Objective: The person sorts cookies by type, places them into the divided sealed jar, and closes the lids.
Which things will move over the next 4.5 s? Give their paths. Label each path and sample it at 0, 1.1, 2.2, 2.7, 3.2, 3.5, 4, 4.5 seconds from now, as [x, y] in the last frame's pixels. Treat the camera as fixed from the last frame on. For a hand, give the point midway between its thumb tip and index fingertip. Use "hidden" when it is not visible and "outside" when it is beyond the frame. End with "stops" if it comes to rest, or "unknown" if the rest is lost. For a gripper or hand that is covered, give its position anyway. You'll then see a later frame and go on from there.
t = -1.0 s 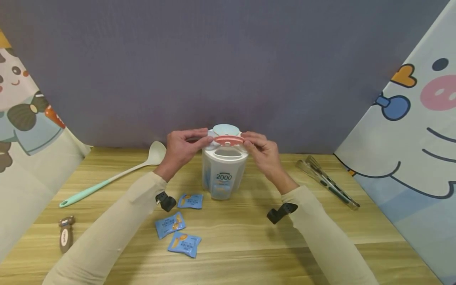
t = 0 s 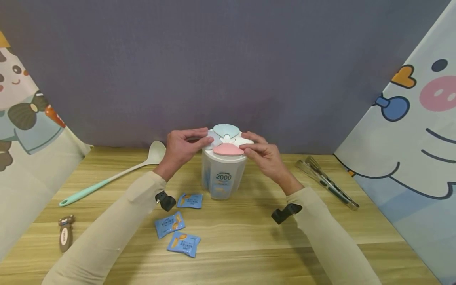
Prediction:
right hand: [245, 149] [240, 150] [245, 143] [250, 138] [252, 144] [252, 149] [251, 148] [247, 143]

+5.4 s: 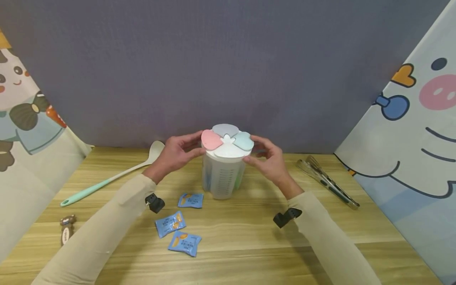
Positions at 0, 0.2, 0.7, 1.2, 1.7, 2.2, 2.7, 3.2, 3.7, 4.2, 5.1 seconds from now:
right hand: [251, 148] [250, 149] [250, 149] [247, 149] [246, 154] [244, 155] [244, 150] [245, 144] [245, 139] stops

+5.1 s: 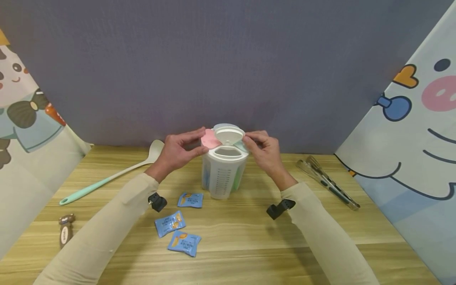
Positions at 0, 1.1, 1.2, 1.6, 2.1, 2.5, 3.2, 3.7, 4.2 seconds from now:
right hand: [246, 138] [250, 138] [249, 144] [226, 178] [203, 209] [198, 224] [195, 239] stops

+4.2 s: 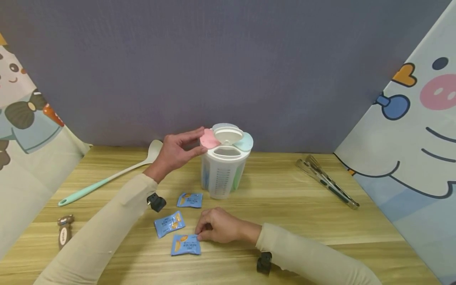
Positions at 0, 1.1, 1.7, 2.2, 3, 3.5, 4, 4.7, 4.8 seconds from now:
blue cookie packet: [186, 245] [198, 230] [222, 195] [241, 162] [240, 143] [238, 146] [236, 147] [222, 180] [222, 180]
right hand: [198, 240] [211, 223] [238, 189] [259, 158] [257, 138] [252, 137] [247, 136] [239, 145] [232, 153]

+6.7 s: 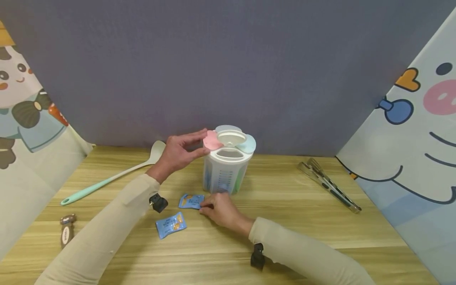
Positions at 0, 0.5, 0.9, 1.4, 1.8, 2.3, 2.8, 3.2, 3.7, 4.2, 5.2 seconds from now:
blue cookie packet: [192, 202] [192, 202] [195, 210] [197, 213] stops
left hand: [208, 143] [208, 143] [208, 143] [208, 143] [208, 143] [211, 142] [215, 136] stops
right hand: [199, 211] [201, 211] [204, 216] [216, 205] [248, 154] [248, 148] [248, 142] [249, 142] [222, 193] [207, 221] [208, 220]

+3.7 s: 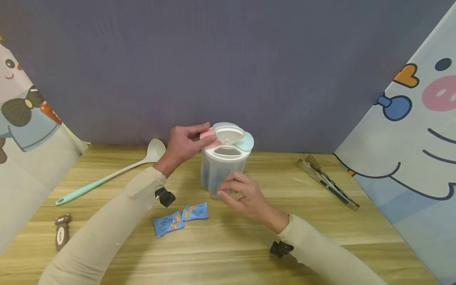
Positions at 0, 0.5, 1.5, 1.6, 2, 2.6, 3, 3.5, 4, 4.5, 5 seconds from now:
blue cookie packet: [195, 211] [195, 211] [196, 212] [195, 212] [194, 213] [193, 214] [197, 212] [215, 208] [229, 183] [246, 163] [245, 151]
right hand: [219, 192] [205, 220] [206, 219] [205, 219] [206, 219] [206, 221] [209, 216] [224, 201] [243, 177] [262, 153] [262, 139]

